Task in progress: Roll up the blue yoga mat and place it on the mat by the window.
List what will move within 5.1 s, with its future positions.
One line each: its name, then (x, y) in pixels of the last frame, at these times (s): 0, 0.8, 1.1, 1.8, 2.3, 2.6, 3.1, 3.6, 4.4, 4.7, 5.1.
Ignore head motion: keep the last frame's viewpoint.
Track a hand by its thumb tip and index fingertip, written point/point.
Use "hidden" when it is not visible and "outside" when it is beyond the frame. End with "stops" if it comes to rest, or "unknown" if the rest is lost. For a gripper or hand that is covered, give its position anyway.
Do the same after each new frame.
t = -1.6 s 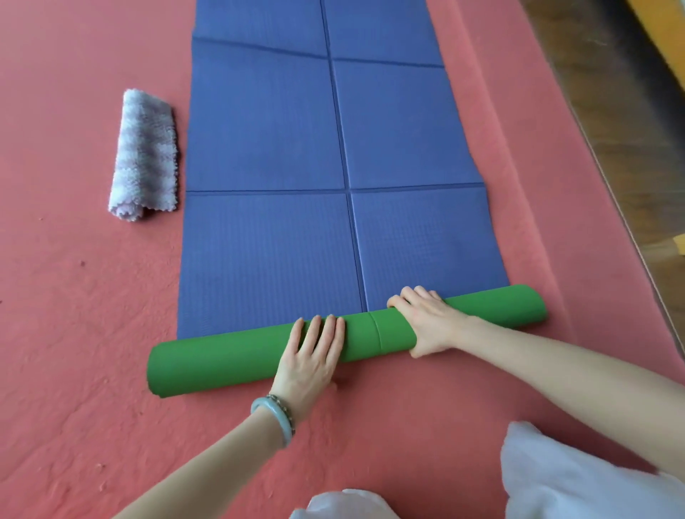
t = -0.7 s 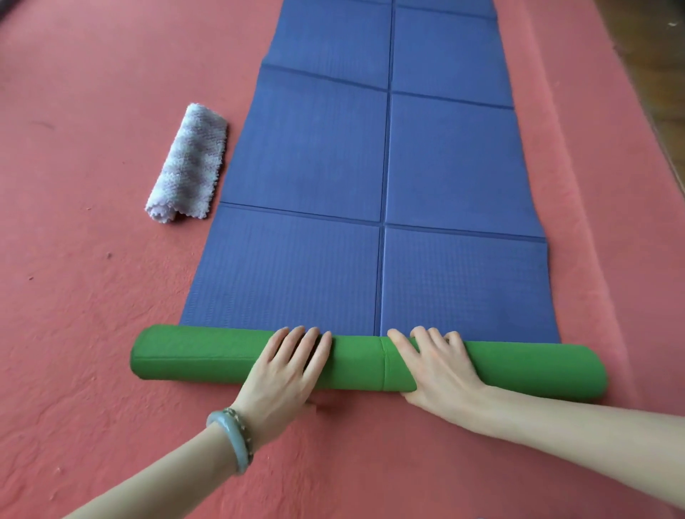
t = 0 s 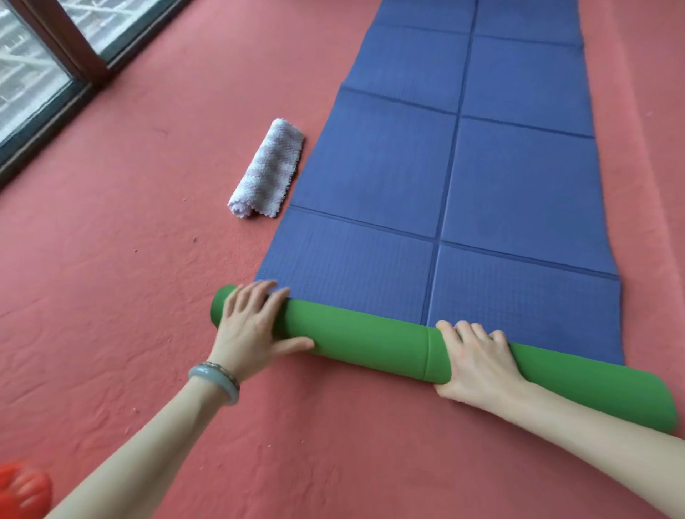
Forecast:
blue and green yoga mat: (441, 219) (436, 224) (439, 225) (446, 218) (456, 206) (455, 234) (455, 242) (456, 243) (453, 259) (452, 260) (448, 262)
left hand: (315, 339)/(287, 289) (266, 307)/(240, 279) (267, 287)/(256, 285) (374, 371)/(391, 320) (399, 339)/(401, 311) (402, 376)/(406, 350) (401, 422)/(413, 335) (386, 370)/(425, 331) (366, 438)/(391, 357) (356, 423)/(390, 362) (356, 425)/(391, 368)
right hand: (445, 409)/(450, 349) (438, 414)/(450, 339) (436, 409)/(447, 333) (437, 395)/(447, 332) (464, 357)/(465, 310) (472, 415)/(476, 361) (479, 411)/(468, 365) (510, 430)/(500, 340) (493, 446)/(478, 367) (515, 361)/(516, 353) (625, 374)/(637, 375)

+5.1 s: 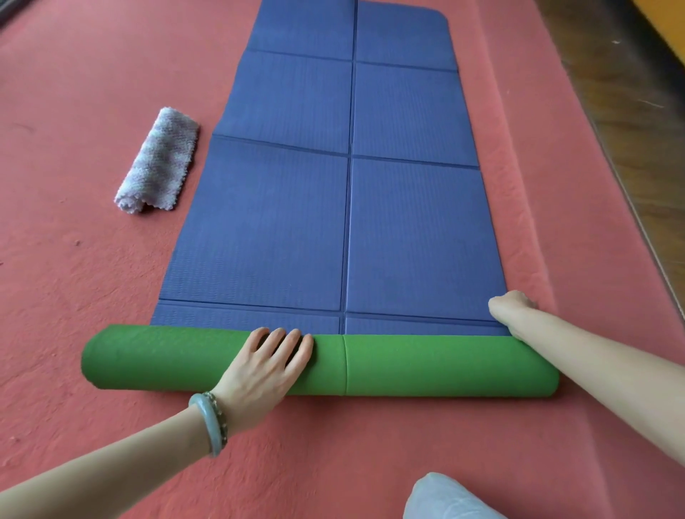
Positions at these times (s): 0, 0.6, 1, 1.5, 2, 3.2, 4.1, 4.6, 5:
blue and green yoga mat: (342, 230) (342, 229) (343, 219) (345, 207) (341, 212) (342, 196) (339, 208) (340, 207) (339, 236)
left hand: (269, 396)/(297, 335) (275, 379)/(309, 326) (287, 354)/(313, 311) (285, 362)/(308, 284) (289, 350)/(306, 307) (295, 331)/(315, 268) (291, 342)/(309, 294) (274, 328)/(291, 270) (275, 371)/(288, 312)
right hand: (496, 304)/(507, 305) (502, 305)/(504, 304) (331, 327)/(348, 305) (378, 344)/(362, 289) (374, 370)/(364, 296) (383, 327)/(368, 265) (387, 376)/(373, 283) (385, 336)/(364, 269) (394, 373)/(363, 314)

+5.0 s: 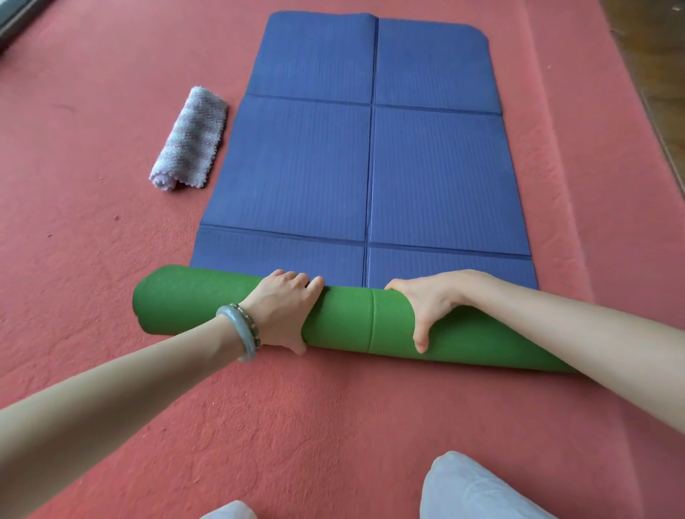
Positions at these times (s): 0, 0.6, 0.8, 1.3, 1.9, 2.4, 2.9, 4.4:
blue and green yoga mat: (367, 214) (367, 206) (368, 201) (363, 213) (356, 223) (357, 206) (359, 202) (353, 222)
left hand: (301, 344)/(314, 289) (307, 339)/(325, 277) (298, 346)/(319, 264) (305, 347)/(323, 282) (304, 394)/(332, 301) (322, 337)/(337, 270) (318, 339)/(332, 259) (318, 340)/(333, 272)
right hand: (419, 352)/(388, 293) (429, 374)/(410, 287) (420, 338)/(399, 265) (429, 349)/(397, 289) (427, 345)/(393, 302) (408, 351)/(404, 267) (423, 332)/(397, 259) (401, 354)/(394, 267)

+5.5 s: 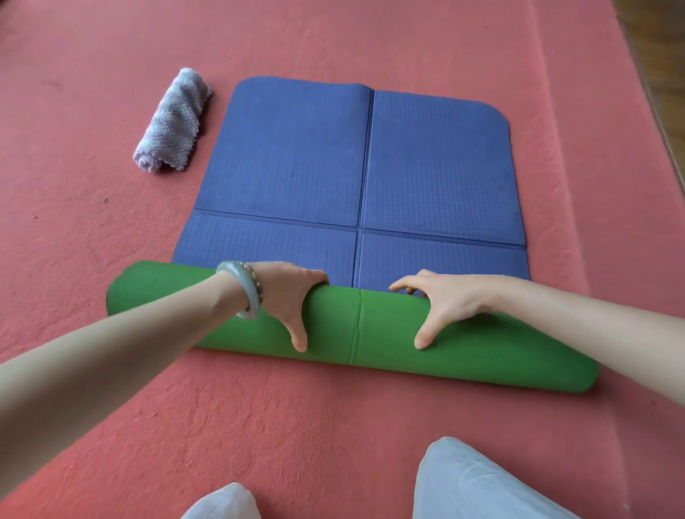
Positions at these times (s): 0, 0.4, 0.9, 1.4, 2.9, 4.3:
blue and green yoga mat: (356, 246) (357, 240) (359, 226) (360, 217) (353, 254) (355, 295)
left hand: (304, 351)/(325, 293) (314, 325)/(318, 270) (290, 330)/(309, 250) (296, 313)/(318, 227) (307, 372)/(316, 275) (291, 408)/(308, 307)
right hand: (413, 349)/(389, 289) (408, 362)/(397, 280) (416, 313)/(396, 254) (409, 317)/(399, 230) (423, 303)/(401, 262) (438, 372)/(409, 308)

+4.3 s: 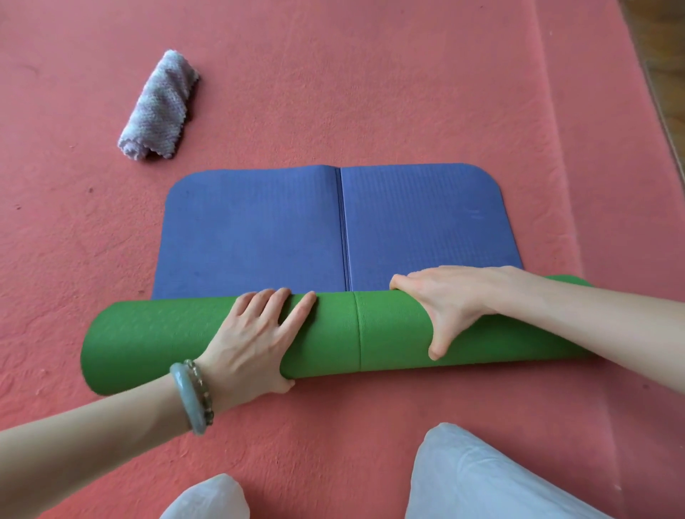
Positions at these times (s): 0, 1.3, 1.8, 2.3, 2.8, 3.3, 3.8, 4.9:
blue and green yoga mat: (348, 284) (345, 249) (347, 316) (346, 306) (350, 275) (350, 242) (350, 213) (341, 202)
left hand: (284, 398)/(300, 297) (274, 335)/(289, 233) (270, 384)/(291, 292) (290, 376)/(309, 274) (304, 306)/(324, 223) (306, 287)/(333, 197) (303, 260)/(337, 184) (323, 239)/(325, 162)
right hand: (431, 359)/(402, 296) (404, 304)/(378, 221) (420, 367)/(383, 296) (415, 319)/(387, 276) (397, 319)/(379, 228) (394, 287)/(381, 195) (400, 246)/(376, 166) (403, 209)/(411, 149)

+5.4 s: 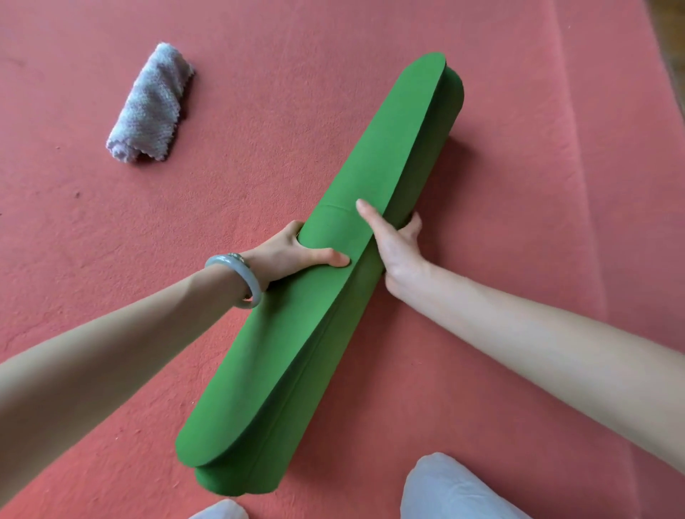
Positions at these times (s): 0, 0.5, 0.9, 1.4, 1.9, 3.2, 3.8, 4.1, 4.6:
blue and green yoga mat: (340, 251) (357, 148) hidden hidden hidden hidden outside outside outside
left hand: (350, 260)/(324, 233) (354, 147)/(328, 134) unknown
right hand: (353, 202)/(405, 210) (365, 79)/(419, 84) unknown

